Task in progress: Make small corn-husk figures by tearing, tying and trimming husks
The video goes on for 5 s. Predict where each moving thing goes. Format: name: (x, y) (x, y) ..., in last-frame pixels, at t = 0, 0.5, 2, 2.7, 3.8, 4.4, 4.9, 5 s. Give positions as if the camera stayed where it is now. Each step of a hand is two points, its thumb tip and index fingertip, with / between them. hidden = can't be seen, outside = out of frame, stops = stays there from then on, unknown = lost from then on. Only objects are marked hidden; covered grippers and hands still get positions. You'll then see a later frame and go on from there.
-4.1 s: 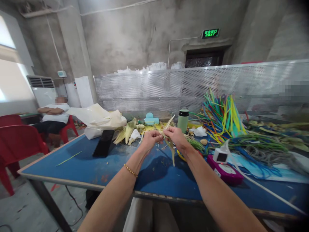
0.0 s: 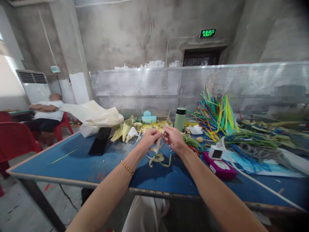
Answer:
pale corn-husk strip figure: (158, 145) (157, 143) (158, 136) (163, 130) (162, 136) (164, 136) stops
left hand: (164, 133)/(159, 138) (162, 130)/(158, 136) (161, 129)/(159, 134) (158, 125)/(158, 135) (162, 136)/(160, 139) (165, 139)/(164, 141) (167, 142)/(164, 145) (166, 139)/(164, 140)
right hand: (162, 124)/(165, 132) (159, 128)/(162, 133) (160, 127)/(162, 133) (167, 123)/(169, 130) (164, 126)/(165, 134) (163, 132)/(165, 133) (161, 132)/(161, 133) (164, 128)/(162, 131)

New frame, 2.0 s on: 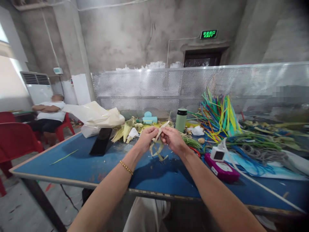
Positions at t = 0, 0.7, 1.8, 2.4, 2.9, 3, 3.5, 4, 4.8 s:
pale corn-husk strip figure: (158, 137) (164, 131) (163, 136) (165, 137) (166, 139) (166, 138) (165, 138) (163, 133) (161, 133)
left hand: (162, 129)/(159, 135) (158, 126)/(158, 135) (163, 137)/(161, 140) (165, 139)/(165, 142) (168, 143)/(164, 145) (166, 140)/(164, 141) (165, 139)/(163, 141) (162, 133)/(160, 134) (163, 135)/(159, 137)
right hand: (161, 128)/(163, 134) (167, 124)/(170, 131) (165, 127)/(166, 134) (164, 133)/(165, 134) (162, 132)/(161, 134) (164, 129)/(163, 132) (166, 135)/(166, 138) (167, 126)/(167, 128) (162, 132)/(164, 135)

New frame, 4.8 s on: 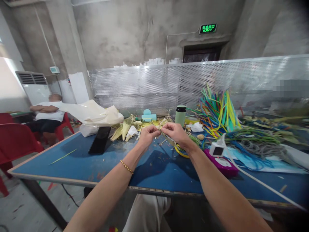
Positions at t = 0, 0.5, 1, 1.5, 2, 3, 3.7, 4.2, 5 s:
pale corn-husk strip figure: (160, 130) (156, 130) (156, 130) (160, 131) (161, 136) (159, 137) (155, 138) (157, 133) (158, 133)
left hand: (161, 132)/(158, 134) (157, 128)/(156, 130) (155, 131)/(155, 131) (160, 133)/(159, 134) (163, 133)/(160, 137) (163, 131)/(160, 133) (160, 132)/(158, 135) (157, 129)/(155, 128) (159, 130)/(159, 131)

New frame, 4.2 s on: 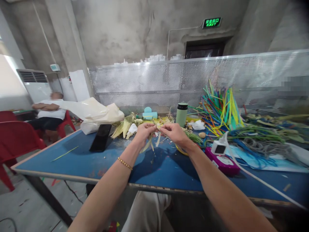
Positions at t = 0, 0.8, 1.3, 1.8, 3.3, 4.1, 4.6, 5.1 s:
pale corn-husk strip figure: (158, 131) (159, 131) (159, 132) (161, 136) (162, 130) (159, 131) (157, 132) (156, 127)
left hand: (158, 127)/(156, 126) (160, 128)/(160, 128) (160, 127)/(157, 131) (164, 135)/(160, 139) (162, 125)/(164, 126) (161, 124)/(160, 127) (161, 126)/(159, 125) (159, 125)/(157, 128)
right hand: (159, 129)/(160, 134) (160, 129)/(162, 129) (165, 129)/(164, 127) (163, 134)/(160, 133) (161, 121)/(164, 126) (160, 123)/(162, 126) (160, 123)/(162, 128) (158, 125)/(160, 128)

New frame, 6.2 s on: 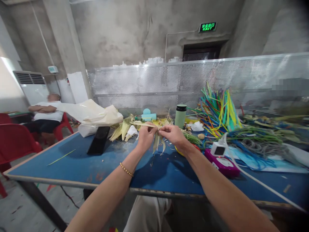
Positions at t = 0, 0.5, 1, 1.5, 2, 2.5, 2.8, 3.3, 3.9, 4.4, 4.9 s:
pale corn-husk strip figure: (157, 132) (157, 130) (158, 131) (159, 132) (157, 133) (159, 133) (162, 133) (161, 134) (161, 135) (161, 137) (163, 145)
left hand: (158, 128)/(157, 129) (159, 127)/(156, 128) (161, 130)/(158, 131) (160, 128)/(158, 130) (160, 129)/(158, 131) (161, 129)/(158, 134) (167, 135)/(162, 138) (165, 132)/(162, 134) (168, 134)/(163, 134) (167, 137)/(166, 134) (163, 129)/(162, 132)
right hand: (157, 131)/(160, 134) (158, 129)/(159, 132) (158, 129)/(161, 132) (159, 125)/(161, 131) (158, 128)/(161, 133) (162, 125)/(165, 130) (161, 127)/(162, 128) (161, 128)/(163, 127) (164, 122)/(167, 122) (169, 117)/(170, 118) (161, 124)/(161, 123)

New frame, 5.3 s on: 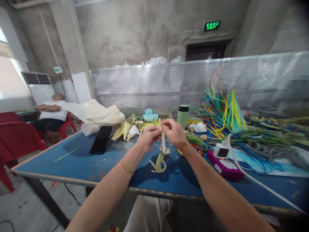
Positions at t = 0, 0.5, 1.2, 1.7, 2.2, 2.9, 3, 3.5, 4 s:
pale corn-husk strip figure: (163, 146) (155, 145) (154, 144) (153, 146) (160, 140) (160, 137) (160, 137) (157, 134) (156, 130)
left hand: (164, 131)/(161, 132) (164, 131)/(159, 133) (162, 131)/(159, 132) (166, 132)/(161, 137) (166, 133)/(164, 138) (166, 135)/(163, 137) (166, 135)/(163, 137) (160, 128)/(157, 132) (156, 124)/(153, 127)
right hand: (162, 125)/(161, 126) (161, 126)/(163, 128) (162, 123)/(161, 125) (164, 124)/(163, 126) (167, 121)/(167, 125) (161, 129)/(164, 132) (161, 128)/(164, 131) (163, 123)/(165, 130) (160, 131)/(159, 132)

